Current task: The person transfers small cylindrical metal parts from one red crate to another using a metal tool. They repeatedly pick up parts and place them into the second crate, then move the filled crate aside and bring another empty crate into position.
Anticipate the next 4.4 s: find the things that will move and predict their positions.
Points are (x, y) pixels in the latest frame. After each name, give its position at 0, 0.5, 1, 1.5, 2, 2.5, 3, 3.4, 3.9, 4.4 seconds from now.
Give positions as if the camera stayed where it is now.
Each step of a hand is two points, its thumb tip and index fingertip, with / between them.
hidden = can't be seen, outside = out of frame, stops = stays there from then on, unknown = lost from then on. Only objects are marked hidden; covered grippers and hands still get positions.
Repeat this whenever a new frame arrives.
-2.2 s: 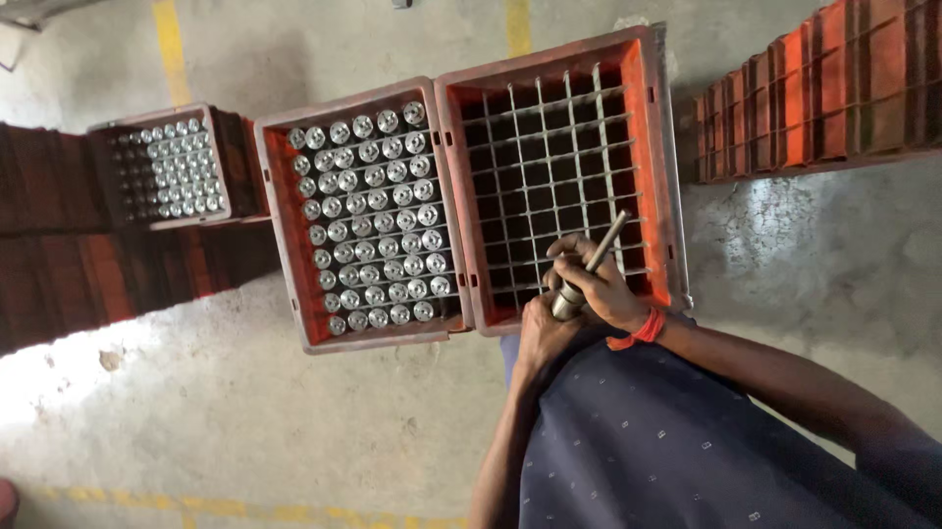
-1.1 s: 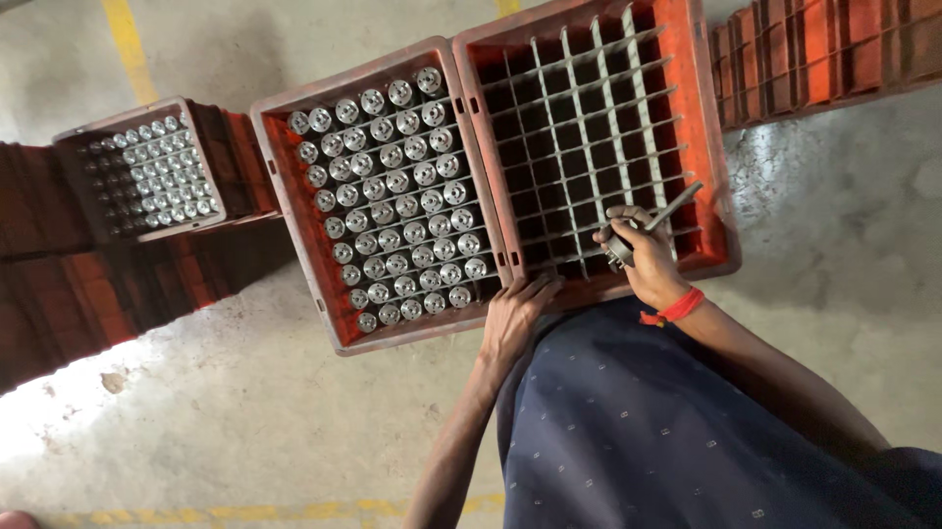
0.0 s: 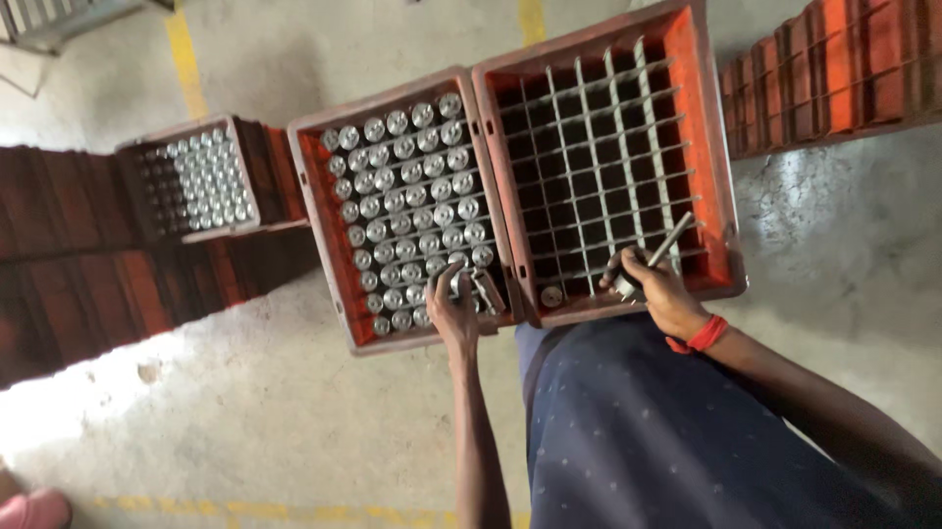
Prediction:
metal pin tool with rod handle: (653, 260) (644, 263) (637, 271) (652, 246) (630, 258) (667, 224) (660, 260) (660, 268) (622, 253) (666, 222)
cylindrical metal part: (487, 291) (471, 295) (451, 300) (549, 308) (591, 303) (549, 271) stops
cylindrical metal part: (481, 256) (481, 256) (481, 256) (481, 256) (481, 256) (481, 256) (479, 258) (462, 287) (585, 294) (548, 264)
left hand: (468, 272)/(463, 261) (493, 298)/(493, 289) (477, 314)/(466, 281) (580, 314)/(554, 297) (606, 318)/(595, 304) (546, 296)/(543, 262) (485, 275)/(463, 255) (476, 290)/(449, 272) (599, 303)/(588, 285) (560, 272)/(542, 243)
right hand: (626, 253)/(615, 267) (616, 254)/(604, 271) (610, 260)/(600, 264) (609, 234)/(603, 227) (590, 257)/(586, 251) (631, 220)/(630, 211) (625, 253)/(624, 246) (624, 264)/(620, 257) (588, 248)/(583, 243) (631, 217)/(628, 211)

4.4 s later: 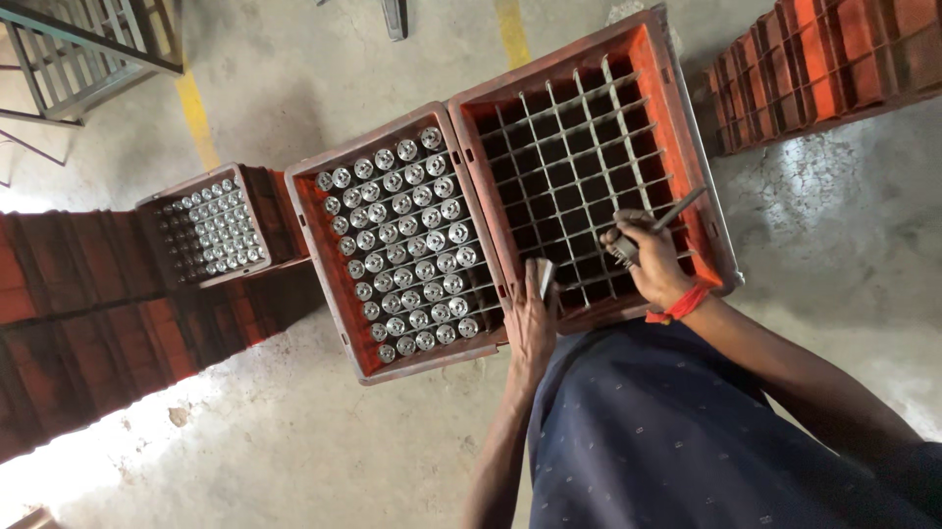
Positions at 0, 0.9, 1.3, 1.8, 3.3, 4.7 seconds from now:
metal pin tool with rod handle: (656, 226) (656, 269) (614, 246) (658, 221) (615, 257) (670, 264)
cylindrical metal part: (542, 279) (533, 261) stops
cylindrical metal part: (465, 256) (446, 288) (564, 297) (560, 283) (525, 238) (525, 238)
cylindrical metal part: (458, 232) (458, 232) (458, 232) (458, 232) (582, 298) (517, 214)
cylindrical metal part: (450, 210) (450, 210) (450, 210) (450, 210) (450, 210) (437, 237)
left hand: (555, 286)/(535, 259) (461, 287)/(436, 270) (581, 304)/(568, 285) (581, 287)/(553, 267) (594, 310)/(585, 292) (455, 225)/(434, 221)
right hand: (622, 225)/(618, 219) (621, 266)/(618, 261) (579, 249)/(573, 243) (622, 219)/(617, 213) (576, 258)/(571, 255) (639, 262)/(634, 256)

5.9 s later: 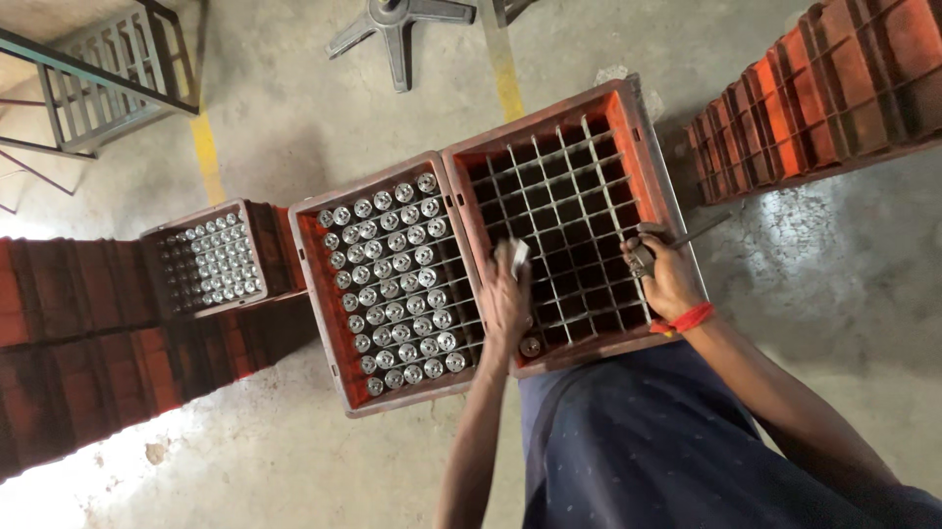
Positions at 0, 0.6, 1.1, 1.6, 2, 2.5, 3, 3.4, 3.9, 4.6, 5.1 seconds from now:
metal pin tool with rod handle: (673, 245) (673, 290) (649, 300) (608, 301) (660, 257) (675, 292) (673, 307) (612, 287) (604, 282) (672, 290) (671, 320)
cylindrical metal part: (517, 259) (497, 231) stops
cylindrical metal part: (437, 228) (438, 227) (426, 274) (578, 336) (543, 282) (490, 210) stops
cylindrical metal part: (430, 207) (430, 207) (430, 207) (430, 207) (430, 207) (430, 207) (417, 224) (521, 302) (580, 327) (484, 188) (484, 188)
left hand: (527, 265)/(504, 239) (446, 232)/(419, 219) (438, 265)/(439, 251) (597, 345)/(588, 329) (551, 295)/(532, 264) (472, 212)/(470, 203) (432, 214)/(413, 207) (546, 295)/(539, 297) (600, 341)/(581, 318) (465, 199)/(463, 190) (435, 178)/(413, 169)
right hand: (641, 236)/(639, 229) (644, 282)/(641, 276) (618, 297)/(613, 290) (572, 298)/(565, 295) (630, 245)/(627, 239) (648, 284)/(644, 279) (640, 300)/(638, 295) (582, 284)/(578, 278) (577, 286)/(572, 278) (643, 283)/(638, 280) (644, 310)/(641, 304)

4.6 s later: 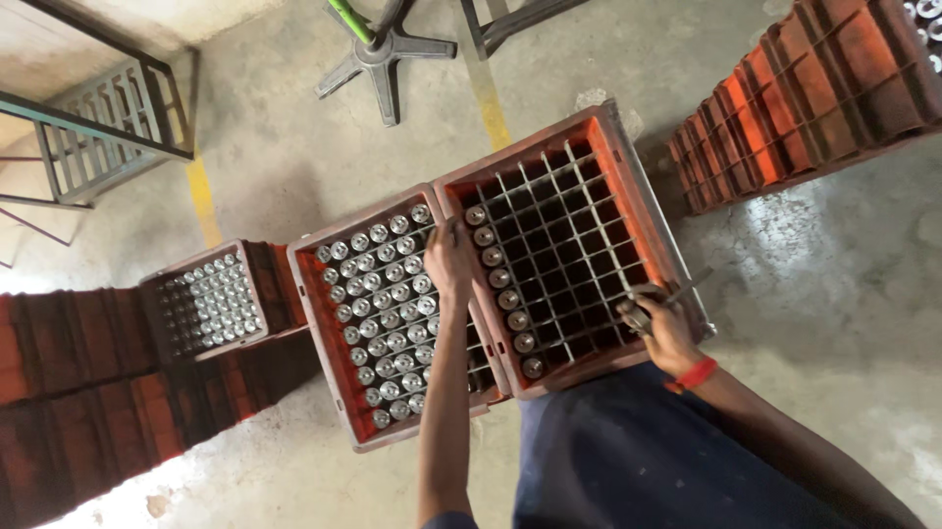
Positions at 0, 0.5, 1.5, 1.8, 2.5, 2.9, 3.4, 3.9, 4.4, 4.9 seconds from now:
metal pin tool with rod handle: (667, 301) (669, 330) (611, 296) (671, 264) (672, 314) (624, 328) (597, 314) (622, 299) (649, 310) (630, 320)
cylindrical metal part: (421, 215) (416, 215) (582, 343) (477, 223) (468, 193) stops
cylindrical metal part: (459, 388) (459, 388) (459, 388) (461, 387) (464, 386) (459, 391) (544, 358) (587, 354) (556, 357) (556, 357)
left hand: (458, 225)/(456, 217) (428, 208)/(406, 200) (603, 360)/(588, 338) (487, 228)/(462, 204) (481, 392)/(452, 378) (472, 403)/(451, 394) (562, 361)/(549, 346) (611, 368)/(580, 350) (506, 372)/(503, 375) (463, 370)/(440, 366)
right hand: (639, 295)/(633, 294) (641, 322)/(639, 317) (585, 297)/(580, 291) (639, 258)/(637, 251) (640, 312)/(635, 306) (594, 330)/(589, 327) (564, 314)/(560, 309) (593, 302)/(589, 296) (619, 307)/(616, 302) (602, 321)/(598, 318)

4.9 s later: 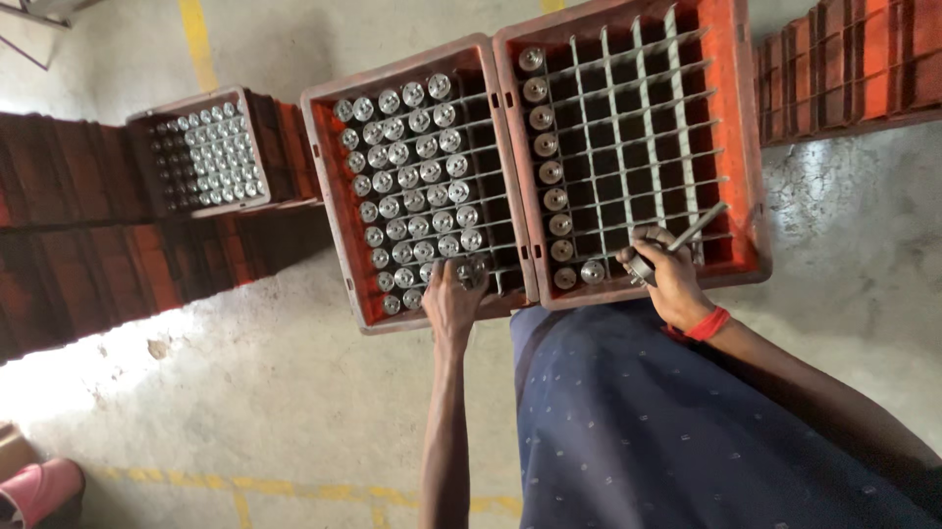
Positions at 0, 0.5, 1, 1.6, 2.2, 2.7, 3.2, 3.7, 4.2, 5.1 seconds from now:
metal pin tool with rod handle: (673, 247) (659, 241) (656, 236) (698, 235) (677, 249) (646, 229) (708, 204) (701, 236) (666, 239) (710, 198)
cylindrical metal part: (469, 272) (558, 254) (637, 270) (592, 243) stops
cylindrical metal part: (471, 240) (471, 240) (471, 240) (471, 240) (449, 275) (607, 270) (592, 240) (590, 216) stops
cylindrical metal part: hidden hidden hidden (464, 217) (464, 217) (464, 217) (464, 217) (468, 219) (474, 258) (589, 223)
left hand: (481, 271)/(456, 263) (582, 253)/(571, 252) (636, 282)/(615, 258) (540, 276)/(544, 266) (465, 276)/(438, 257) (612, 283)/(598, 258) (585, 253)/(570, 220) (479, 229)/(458, 212) (471, 257)/(468, 236) (587, 237)/(565, 202)
right hand: (641, 243)/(637, 239) (623, 238)/(619, 230) (621, 236)/(616, 229) (662, 228)/(661, 223) (642, 242)/(639, 237) (612, 224)/(609, 218) (674, 193)/(672, 188) (665, 227)/(663, 220) (630, 237)/(627, 229) (676, 186)/(674, 179)

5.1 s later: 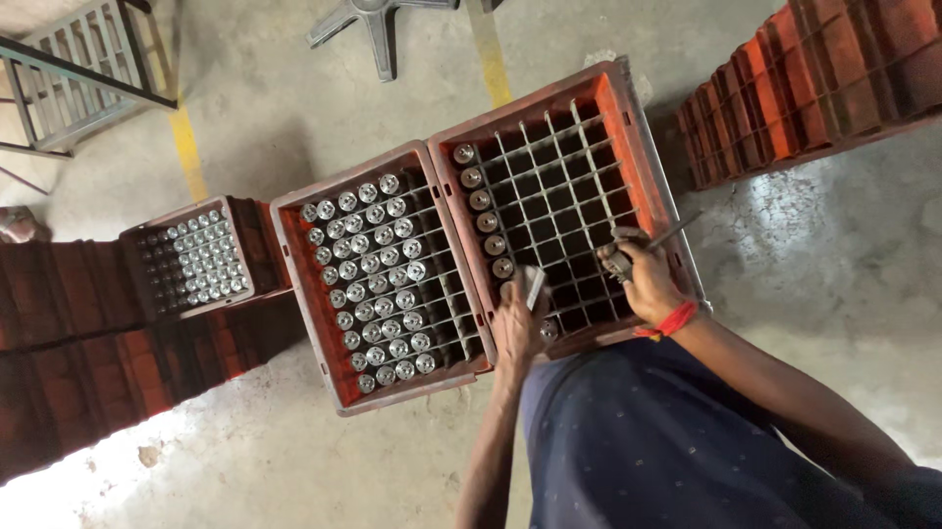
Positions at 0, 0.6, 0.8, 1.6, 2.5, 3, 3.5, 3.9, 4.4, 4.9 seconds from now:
metal pin tool with rod handle: (649, 247) (654, 282) (636, 280) (589, 296) (666, 276) (642, 291) (577, 289) (640, 249) (669, 267) (658, 284)
cylindrical metal part: (531, 287) (519, 259) stops
cylindrical metal part: (415, 270) (420, 270) (424, 271) (565, 330) (522, 234) stops
cylindrical metal part: hidden hidden hidden hidden (427, 269) (397, 275) (555, 327) (565, 302) (515, 213) (515, 213)
cylindrical metal part: hidden (390, 245) (390, 245) (390, 245) (390, 245) (390, 245) (390, 245) (390, 245) (390, 245) (370, 251)
left hand: (545, 295)/(521, 266) (436, 277)/(413, 265) (444, 272)/(417, 260) (590, 342)/(575, 322) (433, 256)/(420, 249) (395, 295)/(379, 270) (571, 339)/(558, 323) (584, 308)/(560, 285) (490, 225)/(486, 216) (425, 227)/(398, 219)
right hand: (618, 240)/(615, 234) (624, 276)/(621, 269) (606, 279)/(603, 273) (555, 293)/(551, 291) (637, 270)/(635, 264) (612, 287)/(608, 281) (548, 287)/(543, 283) (606, 247)/(603, 239) (639, 261)/(636, 255) (628, 281)/(625, 275)

